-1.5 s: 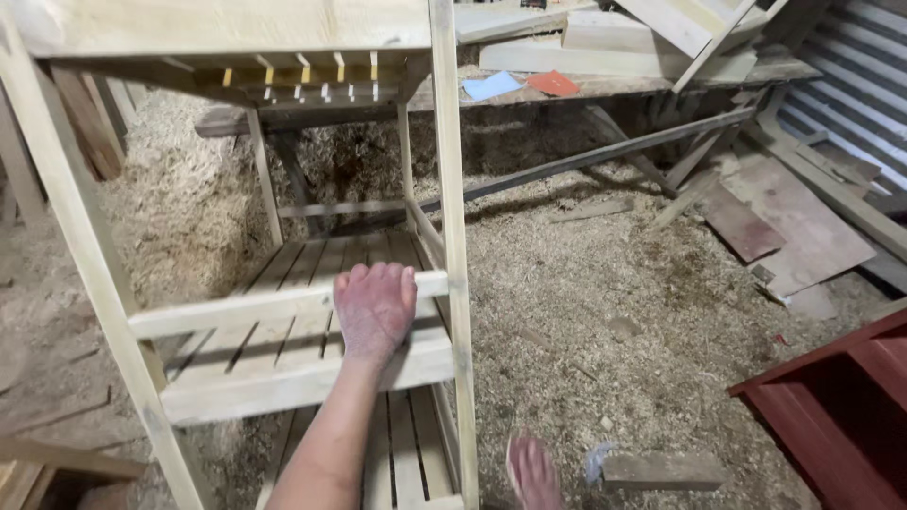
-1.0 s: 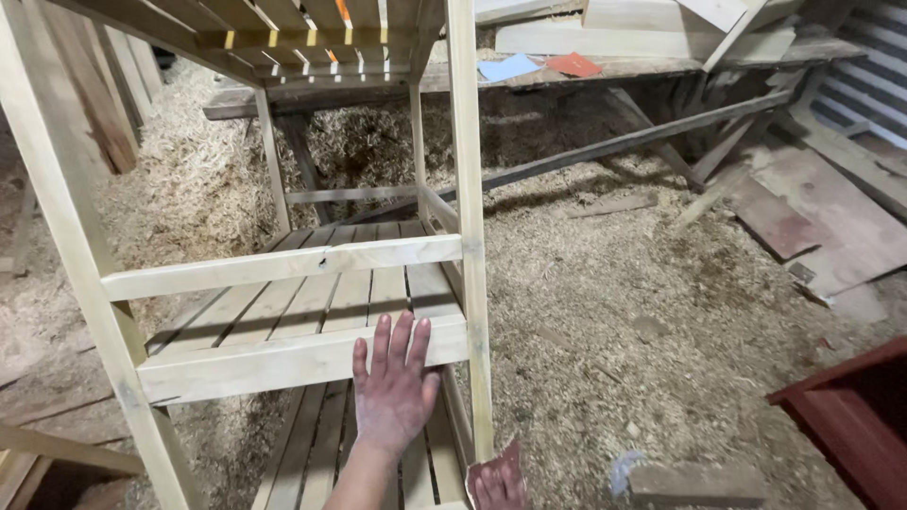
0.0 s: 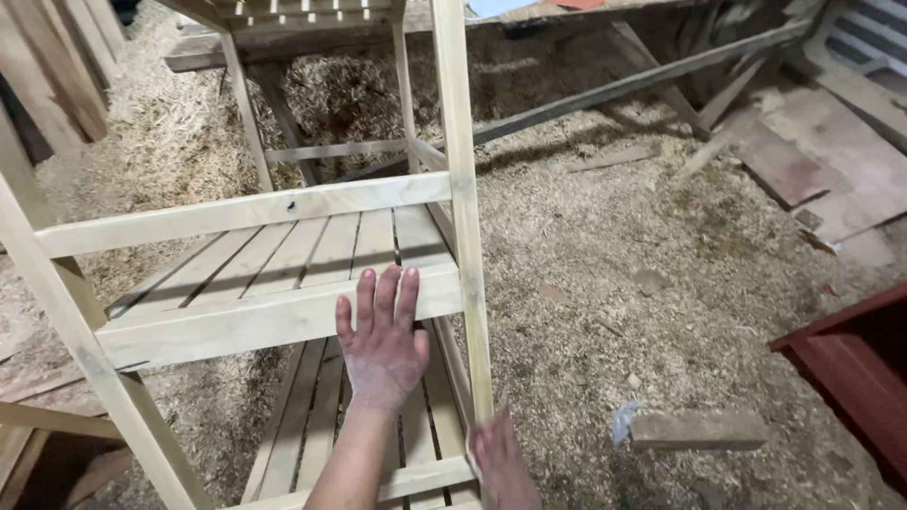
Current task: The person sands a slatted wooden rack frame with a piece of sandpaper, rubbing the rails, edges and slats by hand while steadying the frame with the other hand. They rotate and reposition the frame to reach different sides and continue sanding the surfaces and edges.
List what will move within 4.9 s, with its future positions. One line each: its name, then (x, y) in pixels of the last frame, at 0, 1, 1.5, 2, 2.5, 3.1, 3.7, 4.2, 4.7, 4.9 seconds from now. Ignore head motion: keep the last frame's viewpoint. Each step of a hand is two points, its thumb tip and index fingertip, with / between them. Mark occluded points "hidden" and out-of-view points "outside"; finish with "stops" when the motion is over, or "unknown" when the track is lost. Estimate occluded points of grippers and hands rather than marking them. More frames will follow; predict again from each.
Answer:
reddish sandpaper piece: (492, 445) (501, 340) (280, 358) (317, 403) (428, 321) (449, 298) (216, 250) (242, 235) outside outside
left hand: (413, 330)/(408, 269) (418, 375)/(419, 313) (294, 387)/(279, 354) (302, 377)/(292, 344) (455, 313)/(447, 286) (474, 298)/(477, 280) (241, 252)/(239, 223) (287, 229)/(302, 211) outside outside
right hand: (484, 443)/(470, 415) (491, 374)/(474, 322) (271, 410)/(235, 369) (368, 346)/(373, 325) (503, 243)/(487, 269) (505, 244)/(496, 264) (444, 186)/(466, 138) (470, 170)/(475, 161) outside outside

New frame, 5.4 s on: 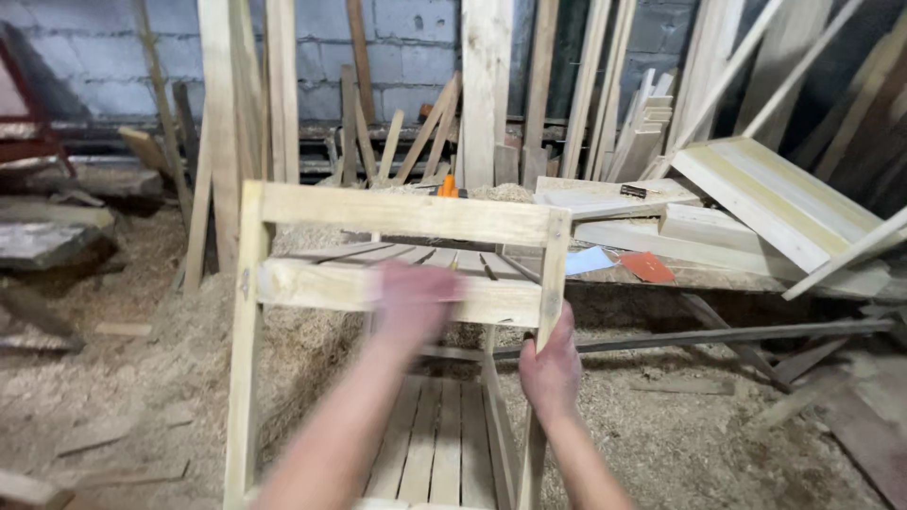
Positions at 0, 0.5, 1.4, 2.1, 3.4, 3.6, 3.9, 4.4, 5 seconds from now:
reddish sandpaper piece: (419, 288) (414, 283) (378, 276) (514, 298) (370, 287) (507, 304) (320, 298) (435, 318) (448, 328)
left hand: (437, 289)/(454, 283) (443, 288)/(446, 291) (423, 284)/(427, 276) (507, 302)/(524, 291) (402, 288)/(423, 281) (496, 321)/(525, 308) (339, 322)/(370, 287) (426, 343)/(475, 325) (425, 362)/(457, 350)
right hand: (531, 341)/(568, 296) (527, 341)/(564, 300) (537, 342)/(575, 301) (541, 344)/(580, 305) (553, 356)/(556, 291) (560, 354)/(563, 293) (550, 352)/(570, 296) (551, 358)/(598, 304) (553, 360)/(587, 307)

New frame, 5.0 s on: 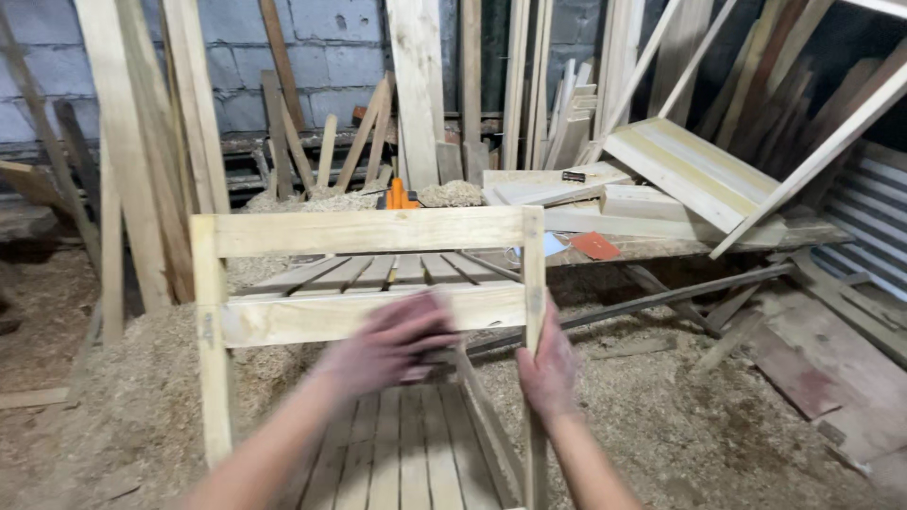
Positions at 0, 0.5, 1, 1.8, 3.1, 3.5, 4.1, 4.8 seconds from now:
reddish sandpaper piece: (418, 331) (439, 331) (418, 330) (412, 318) (283, 321) (241, 319) (354, 320) (371, 396)
left hand: (400, 370)/(430, 352) (443, 366)/(477, 337) (422, 376)/(466, 351) (443, 328)/(440, 296) (346, 322)/(309, 294) (296, 322)/(260, 295) (354, 324)/(359, 299) (375, 376)/(391, 363)
right hand: (528, 346)/(552, 290) (543, 325)/(548, 295) (537, 325)/(544, 294) (538, 323)/(545, 294) (522, 346)/(551, 300) (519, 349)/(545, 301) (518, 350)/(545, 302) (515, 339)/(545, 293)

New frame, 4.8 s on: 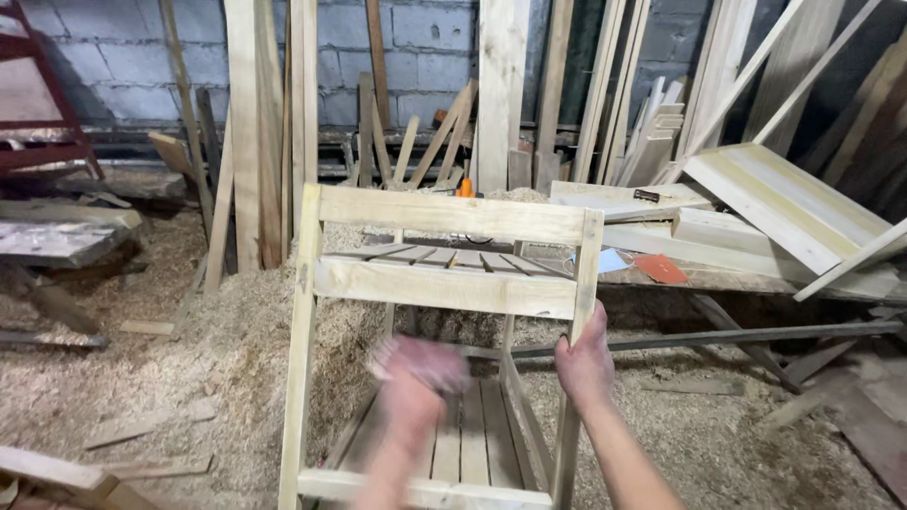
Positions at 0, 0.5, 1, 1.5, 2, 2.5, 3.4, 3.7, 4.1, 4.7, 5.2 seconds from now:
reddish sandpaper piece: (421, 364) (371, 319) (361, 320) (430, 327) (428, 318) (423, 318) (318, 312) (359, 284) (422, 299) (389, 295) (531, 315)
left hand: (427, 346)/(442, 338) (414, 316)/(417, 308) (399, 326)/(413, 321) (469, 330)/(485, 325) (450, 323)/(465, 313) (451, 320)/(465, 312) (318, 316)/(320, 296) (372, 300)/(413, 274) (442, 314)/(468, 292) (379, 318)/(438, 305) (538, 342)/(576, 319)
right hand: (563, 340)/(601, 299) (559, 343)/(594, 301) (553, 347)/(592, 294) (547, 361)/(595, 297) (549, 356)/(596, 293) (555, 355)/(600, 296) (560, 356)/(606, 303) (569, 351)/(602, 300) (572, 359)/(608, 305) (568, 363)/(609, 304) (565, 369)/(582, 329)

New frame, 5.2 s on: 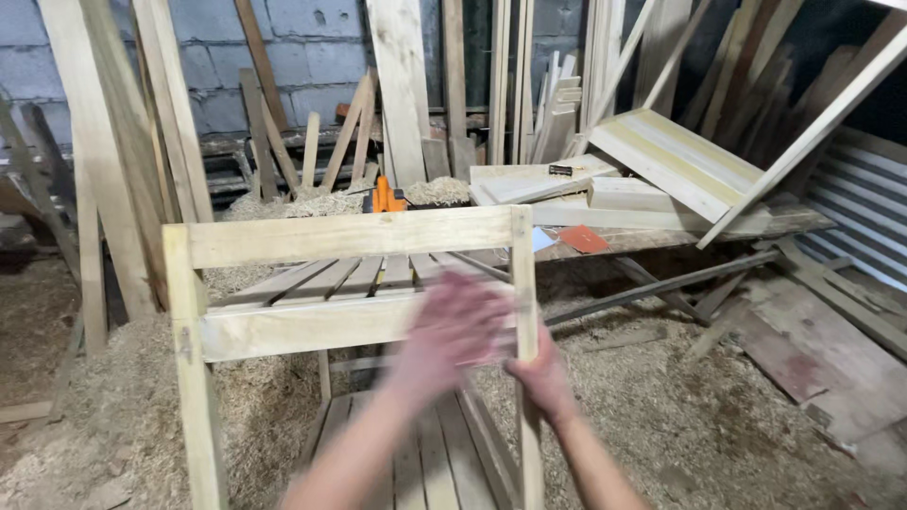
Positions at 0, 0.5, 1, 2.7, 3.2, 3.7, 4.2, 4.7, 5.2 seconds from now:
reddish sandpaper piece: (465, 317) (489, 332) (489, 299) (215, 337) (159, 352) (205, 345) (236, 333) (272, 315) (359, 214)
left hand: (477, 345)/(511, 314) (513, 351)/(537, 310) (518, 330)/(536, 280) (265, 297)/(233, 283) (176, 368)/(199, 308) (253, 334)/(262, 296) (284, 326)/(245, 296) (326, 305)/(293, 285) (390, 223)/(382, 182)
right hand: (508, 362)/(518, 316) (494, 356)/(501, 328) (488, 369)/(510, 322) (516, 277)/(509, 271) (518, 275)/(516, 267) (525, 276)/(525, 269) (525, 281)/(523, 274) (526, 282)/(524, 272) (490, 254)/(525, 237)

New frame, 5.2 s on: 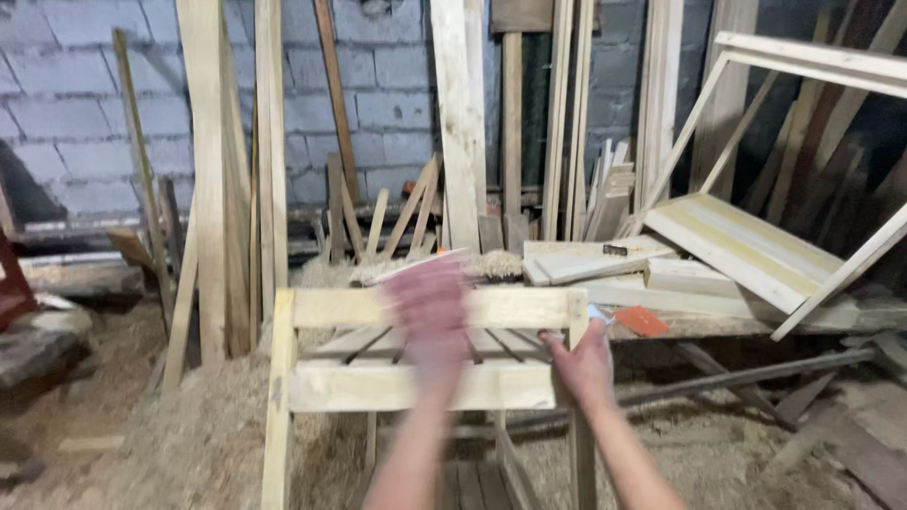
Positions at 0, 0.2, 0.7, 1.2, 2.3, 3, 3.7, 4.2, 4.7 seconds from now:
reddish sandpaper piece: (427, 288) (562, 305) (489, 296) (410, 291) (330, 300) (462, 299) (591, 310) (581, 303) (537, 299)
left hand: (454, 298)/(450, 261) (557, 342)/(576, 319) (489, 320)/(506, 287) (415, 286)/(424, 276) (374, 293)/(378, 311) (489, 326)/(498, 308) (588, 327)/(618, 294) (576, 327)/(599, 292) (560, 325)/(571, 278)
right hand: (545, 332)/(581, 317) (560, 329)/(582, 316) (557, 324)/(583, 327) (564, 327)/(586, 334) (559, 325)/(583, 330) (553, 357)/(578, 328) (556, 357)/(572, 329) (557, 356)/(584, 323) (588, 360)/(588, 343)

